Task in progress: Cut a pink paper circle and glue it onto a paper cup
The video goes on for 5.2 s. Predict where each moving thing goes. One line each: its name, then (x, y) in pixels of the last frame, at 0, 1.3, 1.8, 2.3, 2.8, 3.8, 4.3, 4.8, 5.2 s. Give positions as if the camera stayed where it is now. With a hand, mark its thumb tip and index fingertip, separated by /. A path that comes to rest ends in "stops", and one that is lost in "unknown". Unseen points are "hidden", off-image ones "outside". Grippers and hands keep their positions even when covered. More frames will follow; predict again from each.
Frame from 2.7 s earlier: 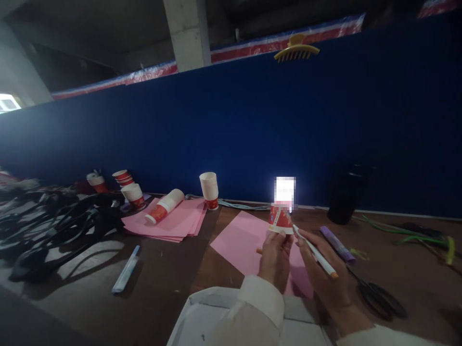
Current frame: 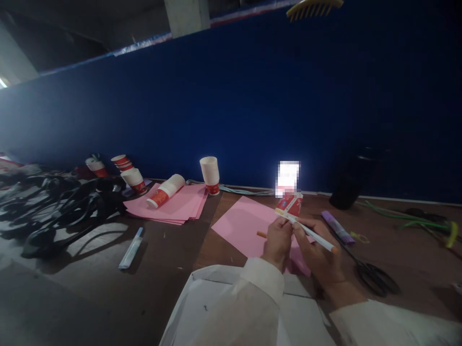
white marker with orange end: (314, 235) (315, 233) (320, 235) hidden hidden (307, 235) (272, 244) (275, 245) (284, 239)
red and white paper cup: (289, 206) (289, 207) (290, 207) (290, 207) (290, 207) (251, 190) (252, 192) stops
left hand: (296, 222)/(296, 225) (294, 223)/(298, 229) (298, 218)/(293, 222) (299, 221)/(297, 222) (298, 218)/(295, 221) (259, 198)/(257, 198) (256, 201)/(255, 199) (258, 203)/(257, 201) (260, 203)/(259, 200)

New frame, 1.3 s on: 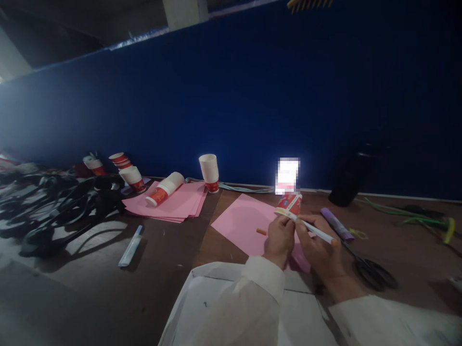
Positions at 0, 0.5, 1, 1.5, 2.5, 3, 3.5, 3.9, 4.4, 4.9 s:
white marker with orange end: (315, 230) (320, 232) hidden hidden (307, 232) (272, 241) (275, 242) (284, 236) (314, 226) (292, 244)
orange marker cap: (261, 232) (261, 232) (261, 232) (261, 232) (261, 232) hidden hidden hidden (305, 218) (314, 220)
red and white paper cup: (289, 205) (290, 204) (290, 204) (290, 204) (251, 187) (252, 189) (255, 189) (255, 189) (258, 193) (252, 202)
left hand: (294, 221)/(298, 226) (297, 215)/(292, 220) (299, 218)/(297, 220) (298, 215)/(295, 219) (259, 195)/(257, 196) (255, 198)/(254, 197) (258, 200)/(256, 198) (260, 200)/(258, 197) (260, 204)/(260, 201) (257, 211)/(255, 212)

